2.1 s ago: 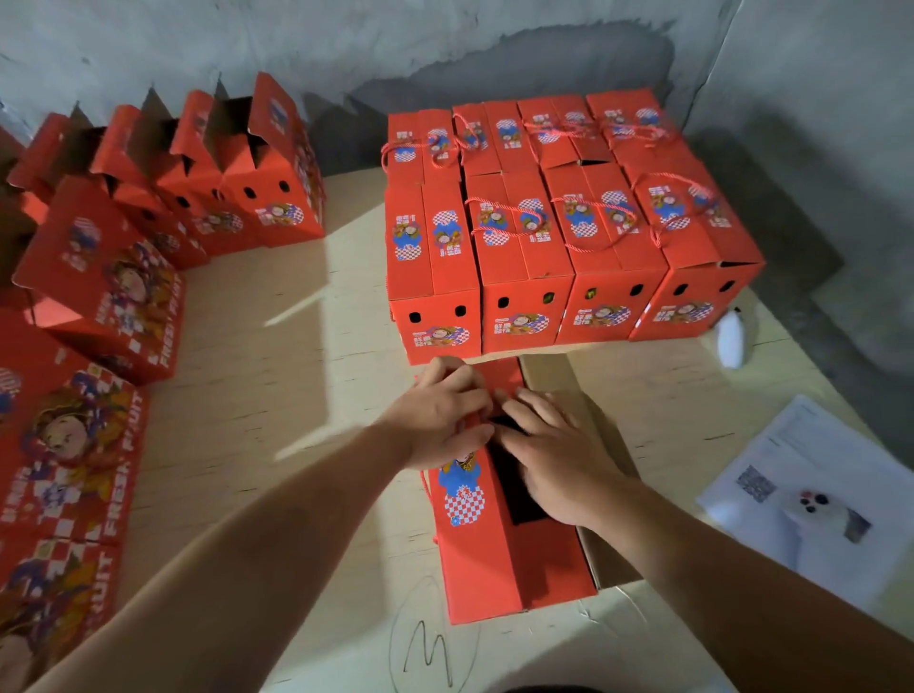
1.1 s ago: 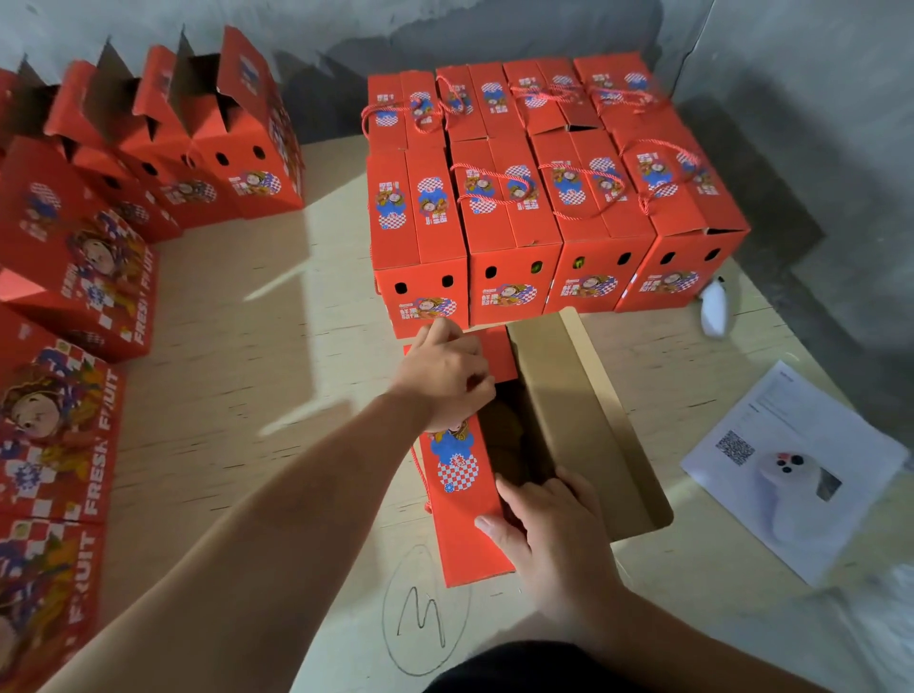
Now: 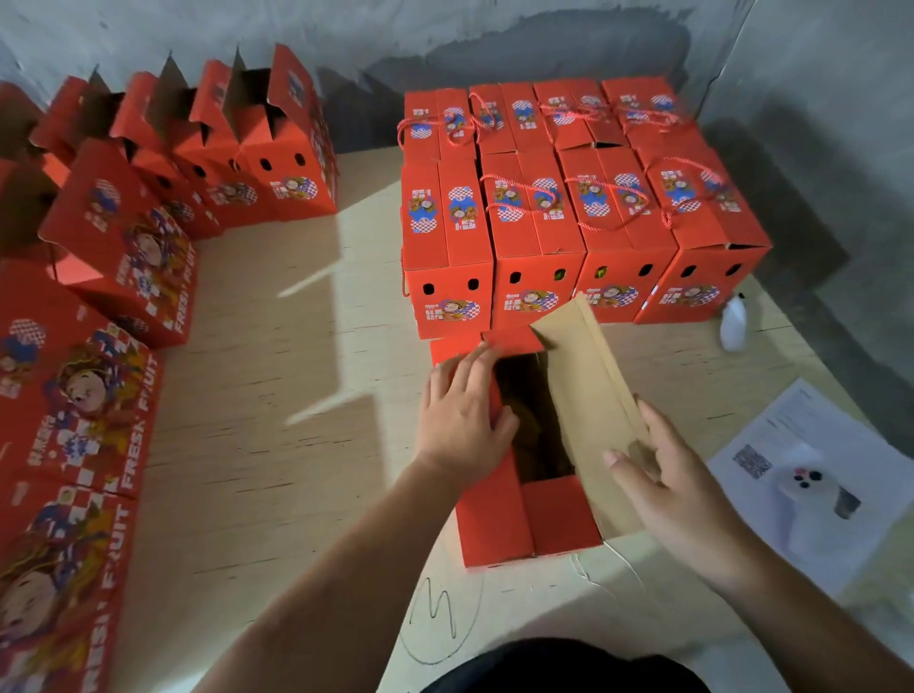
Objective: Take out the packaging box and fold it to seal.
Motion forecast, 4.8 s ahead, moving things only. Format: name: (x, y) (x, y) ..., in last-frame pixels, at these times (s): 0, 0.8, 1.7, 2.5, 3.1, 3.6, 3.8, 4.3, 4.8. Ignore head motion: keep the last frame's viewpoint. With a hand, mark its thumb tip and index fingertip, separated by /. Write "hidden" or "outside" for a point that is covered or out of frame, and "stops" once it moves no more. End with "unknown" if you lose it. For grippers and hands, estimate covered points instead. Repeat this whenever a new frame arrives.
red cardboard fruit gift box: (517, 450) (503, 449) (503, 452) (512, 447) (490, 452) (470, 446) (472, 424) (462, 375) (380, 373)
left hand: (504, 411)/(494, 352) (483, 411)/(473, 369) (490, 423)/(489, 384) (470, 439)/(434, 399) (469, 467)/(465, 441) (427, 460)/(430, 433) (421, 426)/(432, 402) (412, 370)/(425, 353) (339, 392)/(339, 372)
right hand: (601, 452)/(625, 390) (507, 453)/(512, 382) (508, 439)/(506, 405) (501, 377)/(511, 331) (500, 451)/(523, 399) (493, 454)/(527, 404) (492, 427)/(528, 378) (477, 373)/(513, 327) (393, 370)/(418, 320)

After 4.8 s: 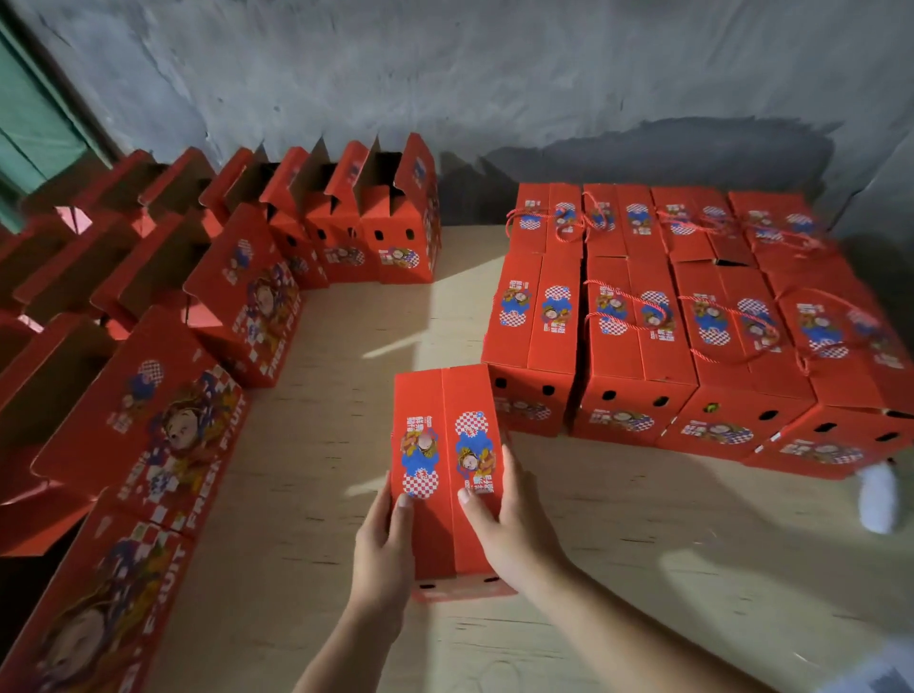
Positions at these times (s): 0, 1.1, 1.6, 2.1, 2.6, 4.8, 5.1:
red cardboard fruit gift box: (448, 479) (448, 374) (462, 329) (457, 324) stops
red cardboard fruit gift box: (400, 217) (400, 217) (400, 217) (400, 217) (403, 210) (555, 619) (565, 645)
left hand: (405, 495)/(408, 472) (412, 365)/(419, 347) (426, 309)/(427, 298) (417, 283)/(414, 272) (427, 224)/(422, 197) outside (519, 684)/(520, 597)
right hand: (464, 487)/(499, 433) (453, 433)/(496, 369) (467, 366)/(476, 306) (461, 363)/(474, 298) (461, 388)/(474, 323) (576, 590)/(592, 530) (558, 588)/(603, 517)

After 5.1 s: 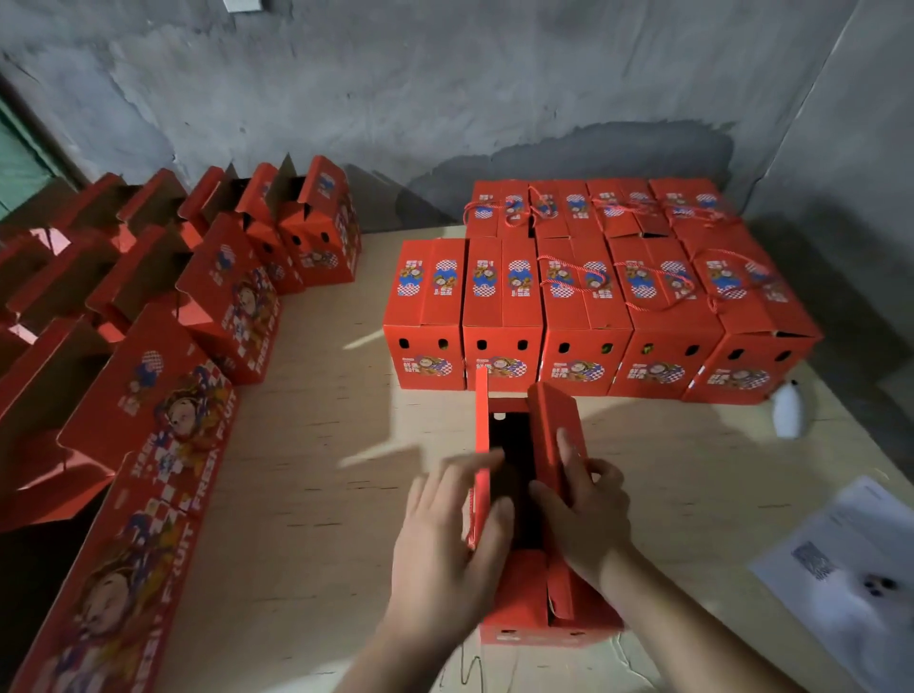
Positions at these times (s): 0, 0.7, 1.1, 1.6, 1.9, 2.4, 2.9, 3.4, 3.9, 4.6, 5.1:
red cardboard fruit gift box: (540, 522) (542, 523) (546, 522) (546, 523) (546, 522) (546, 520) (548, 516) (547, 518) (550, 520) (544, 525) (519, 517)
left hand: (501, 502)/(497, 449) (516, 516)/(494, 432) (543, 519)/(532, 444) (537, 461)/(518, 403) (524, 448)/(508, 415) (533, 439)/(521, 401) (530, 452)/(523, 407) (529, 512)/(516, 454) (562, 544)/(548, 492) (570, 554)/(530, 486) (514, 546)/(467, 493)
right hand: (530, 480)/(562, 426) (530, 488)/(508, 438) (546, 442)/(558, 376) (545, 430)/(567, 385) (542, 433)/(564, 389) (549, 430)/(571, 387) (537, 438)/(560, 393) (516, 446)/(533, 406) (535, 450)/(542, 399) (516, 447)/(533, 407) (531, 513)/(546, 478)

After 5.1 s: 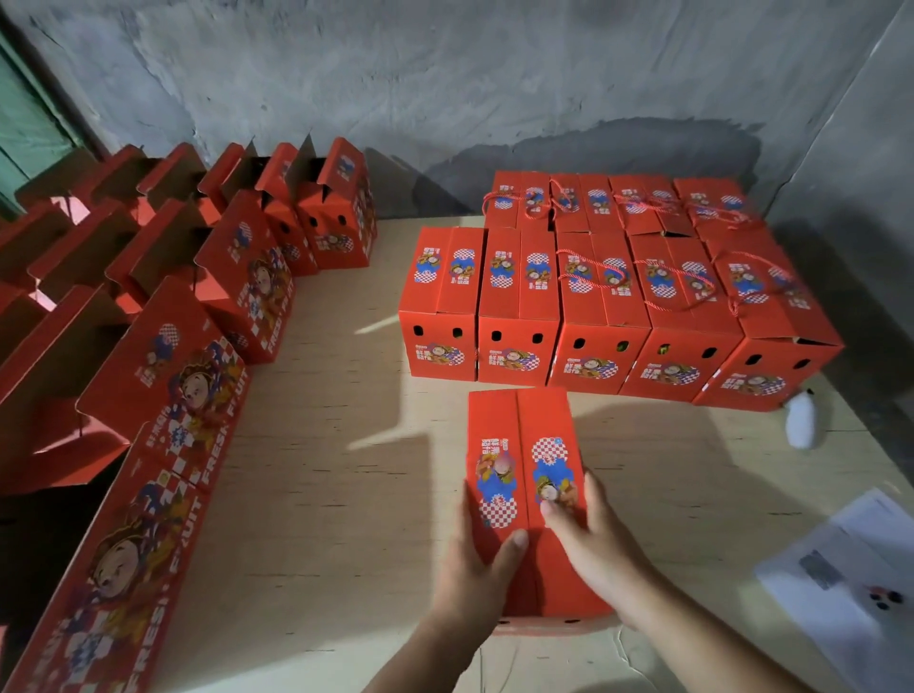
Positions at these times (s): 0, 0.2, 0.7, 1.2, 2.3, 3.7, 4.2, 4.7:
red cardboard fruit gift box: (531, 507) (471, 488) (444, 436) (455, 439) (424, 381) (445, 282) (443, 290) (443, 290)
left hand: (525, 535)/(479, 481) (466, 505)/(428, 459) (404, 428)/(400, 456) (442, 321)/(454, 352) (434, 439)/(409, 369) (447, 315)/(445, 284) (233, 353)/(204, 318) (182, 374)/(181, 372)
right hand: (542, 504)/(558, 471) (487, 491)/(503, 448) (497, 425)/(502, 455) (435, 356)/(415, 351) (389, 316)/(374, 306) (501, 348)/(510, 292) (331, 406)/(334, 340) (302, 428)/(308, 371)

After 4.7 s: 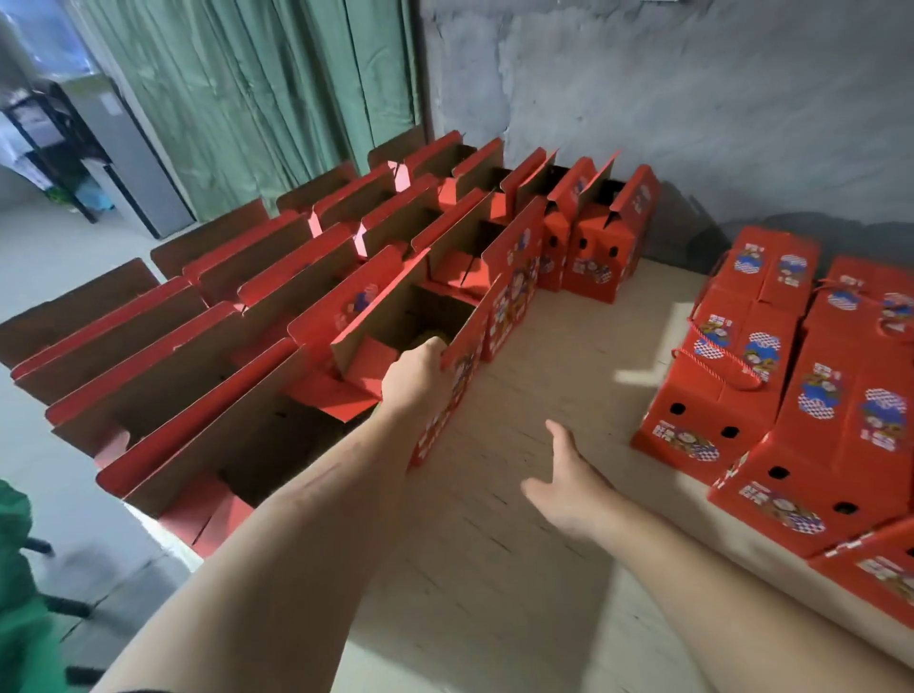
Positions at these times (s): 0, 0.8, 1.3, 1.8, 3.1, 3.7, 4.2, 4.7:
red cardboard fruit gift box: (417, 350) (745, 621) outside outside outside outside outside outside
left hand: (445, 366)/(444, 362) outside outside outside outside outside/(886, 629) outside/(879, 630) outside
right hand: (528, 475)/(551, 415) (847, 689)/(837, 634) outside outside/(866, 624) outside outside/(904, 687) outside outside

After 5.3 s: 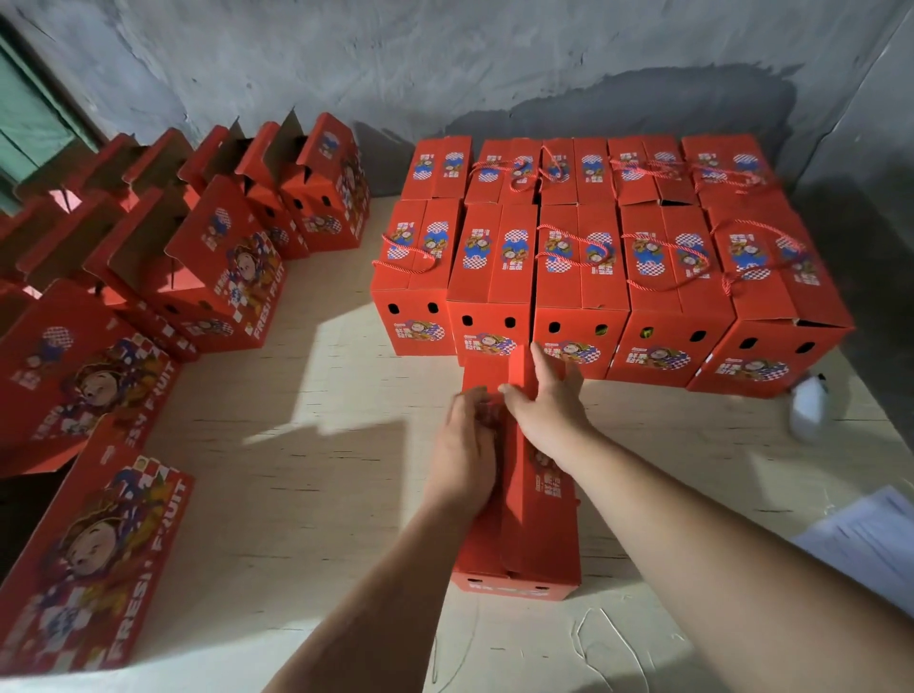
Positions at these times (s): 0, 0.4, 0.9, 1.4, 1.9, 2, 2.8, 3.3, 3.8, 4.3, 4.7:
red cardboard fruit gift box: (517, 474) (519, 476) (515, 476) (517, 482) (512, 476) (513, 479) (512, 474) (419, 446) (406, 429) (395, 388) (376, 379)
left hand: (479, 428)/(494, 398) (515, 421)/(506, 399) (532, 482)/(509, 469) (544, 504)/(496, 451) (447, 491)/(474, 507) (457, 457)/(473, 465) (477, 425)/(444, 390) (406, 467)/(373, 437) (454, 515)/(379, 447) (399, 462)/(366, 390) (378, 447)/(349, 383)
right hand: (506, 379)/(537, 337) (513, 388)/(524, 338) (504, 382)/(520, 344) (503, 423)/(516, 381) (556, 443)/(537, 486) (547, 455)/(539, 459) (490, 341)/(465, 301) (378, 333)/(350, 320) (447, 436)/(476, 377) (430, 449)/(435, 412) (394, 437)/(399, 410)

